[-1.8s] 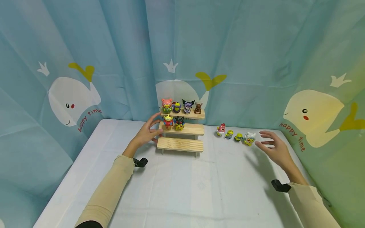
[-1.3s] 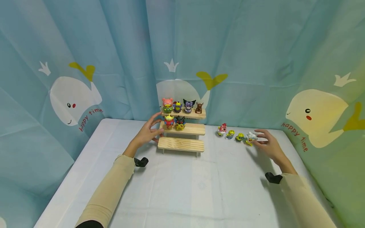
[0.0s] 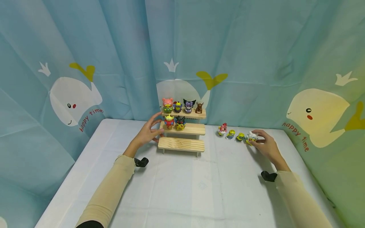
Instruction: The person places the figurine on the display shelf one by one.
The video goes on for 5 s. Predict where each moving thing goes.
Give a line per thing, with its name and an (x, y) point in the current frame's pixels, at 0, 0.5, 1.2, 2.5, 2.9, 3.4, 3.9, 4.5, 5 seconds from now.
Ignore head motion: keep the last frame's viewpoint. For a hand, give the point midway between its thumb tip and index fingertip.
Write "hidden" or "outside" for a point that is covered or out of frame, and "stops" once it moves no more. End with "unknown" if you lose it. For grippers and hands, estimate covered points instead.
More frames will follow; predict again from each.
white and yellow figurine: (252, 138) (251, 139) (257, 134) (247, 126) (233, 124) (217, 121) (201, 122) (194, 124) (193, 124)
right hand: (257, 137) (257, 137) (264, 133) (254, 126) (241, 124) (224, 121) (208, 122) (199, 123) (199, 122)

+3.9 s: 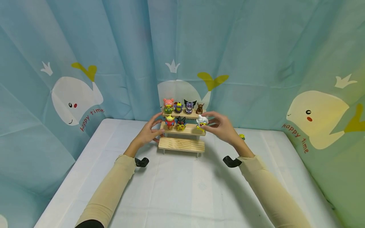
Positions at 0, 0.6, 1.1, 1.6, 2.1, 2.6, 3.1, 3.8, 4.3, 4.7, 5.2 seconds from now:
white and yellow figurine: (201, 123) (194, 125) stops
right hand: (209, 122) (200, 124) (200, 123) (199, 123) (198, 123) (202, 123) (216, 125) (242, 130) (253, 132) (252, 132) (248, 135)

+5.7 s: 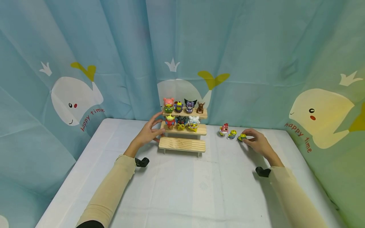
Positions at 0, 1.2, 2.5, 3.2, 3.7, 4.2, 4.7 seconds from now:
minion figurine in green: (242, 137) (242, 138) (247, 133) (240, 133) (226, 133) (210, 133) (194, 135)
right hand: (249, 136) (249, 137) (255, 131) (247, 132) (234, 132) (218, 131) (201, 135)

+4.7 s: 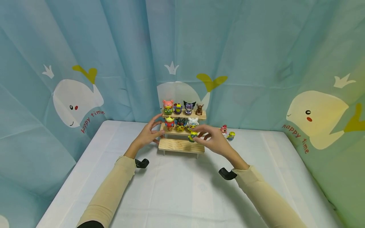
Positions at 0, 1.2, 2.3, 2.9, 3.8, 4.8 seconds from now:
minion figurine in green: (193, 136) (175, 141) (170, 141) stops
right hand: (200, 135) (180, 140) (176, 140) (176, 141) (179, 142) (194, 146)

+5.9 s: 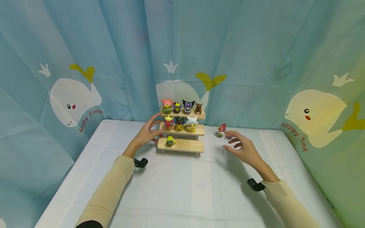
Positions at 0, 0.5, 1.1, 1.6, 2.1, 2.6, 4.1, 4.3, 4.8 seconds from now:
minion figurine in blue-grey: (230, 134) (230, 134) (230, 134) (230, 134) (230, 134) (230, 135) (239, 136) (238, 136) (233, 138)
right hand: (231, 139) (240, 136) (239, 132) (237, 133) (238, 133) (238, 133) (245, 135) (245, 136) (240, 138)

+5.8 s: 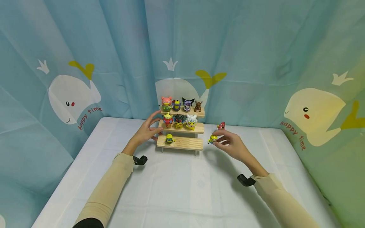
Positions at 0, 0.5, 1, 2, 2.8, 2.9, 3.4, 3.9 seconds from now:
minion figurine in blue-grey: (213, 139) (203, 139) (194, 139) (181, 139) stops
right hand: (220, 139) (210, 139) (201, 139) (188, 138) stops

